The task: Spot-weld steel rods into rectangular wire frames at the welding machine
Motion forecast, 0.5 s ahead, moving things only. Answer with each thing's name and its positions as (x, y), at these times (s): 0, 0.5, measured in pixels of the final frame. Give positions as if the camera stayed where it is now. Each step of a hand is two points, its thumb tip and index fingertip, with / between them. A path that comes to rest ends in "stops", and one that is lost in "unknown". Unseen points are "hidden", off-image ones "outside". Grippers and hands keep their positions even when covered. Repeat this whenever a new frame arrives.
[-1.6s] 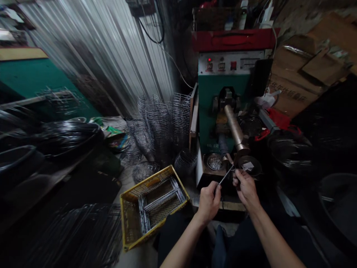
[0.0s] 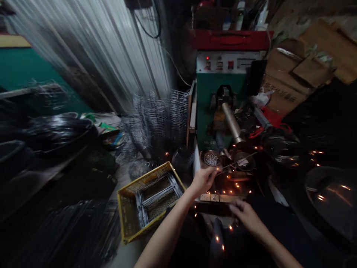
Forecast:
rectangular wire frame with crossbar: (233, 165) (122, 190)
left hand: (216, 173)/(217, 177) (120, 202)/(126, 201)
right hand: (231, 205)/(233, 210) (225, 249)/(225, 251)

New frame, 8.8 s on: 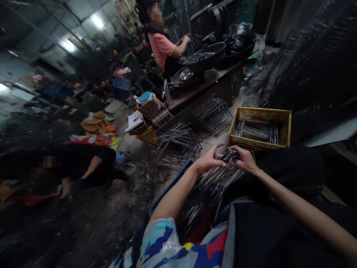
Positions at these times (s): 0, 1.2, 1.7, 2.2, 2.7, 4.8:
bundle of rectangular wire frames: (218, 171) (289, 138) (303, 182) (298, 178) (300, 177) (300, 170)
left hand: (227, 166)/(225, 145) (287, 146)/(288, 142) (311, 177)/(315, 175) (285, 157)/(283, 157) (324, 152)/(310, 150) (305, 175)/(291, 159)
right hand: (234, 160)/(227, 151) (334, 127)/(326, 120) (334, 202)/(334, 200) outside unknown

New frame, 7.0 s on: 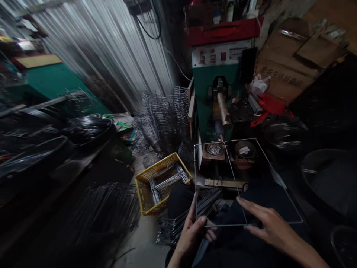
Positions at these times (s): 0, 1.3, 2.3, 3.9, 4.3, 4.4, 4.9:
rectangular wire frame: (240, 182) (228, 147) (220, 127) hidden (247, 162) (245, 166) (230, 161)
straight steel rod: (235, 182) (225, 147) (214, 124) hidden hidden hidden hidden
left hand: (204, 216)/(193, 198) (204, 173)/(194, 160) (201, 144)/(192, 138) unknown
right hand: (249, 224)/(237, 199) (233, 174)/(230, 157) (229, 141)/(229, 132) (337, 205)/(334, 205) (349, 240)/(351, 242) (352, 241)/(354, 243) (350, 217)/(349, 217)

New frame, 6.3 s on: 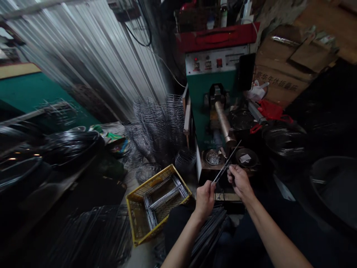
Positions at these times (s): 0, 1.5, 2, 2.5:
rectangular wire frame: (226, 165) (224, 162) (227, 167) (153, 191)
left hand: (213, 184)/(215, 191) (216, 171)/(218, 178) (218, 179)/(218, 185) (138, 200)/(142, 200)
right hand: (229, 166)/(230, 170) (230, 157)/(232, 162) (232, 170)/(233, 174) (227, 233)/(231, 238)

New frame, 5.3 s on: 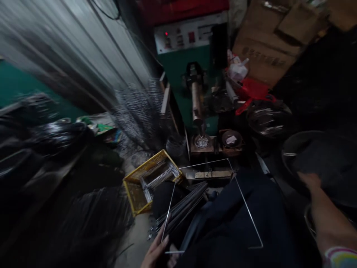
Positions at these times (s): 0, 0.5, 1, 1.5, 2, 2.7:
rectangular wire frame: (209, 206) (210, 193) (218, 200) (235, 203) (229, 172) (218, 172)
left hand: (171, 235)/(169, 218) (167, 229)/(166, 211) (172, 211)/(176, 194) (184, 172)/(194, 171) (198, 205)/(198, 190) (189, 205)/(185, 189)

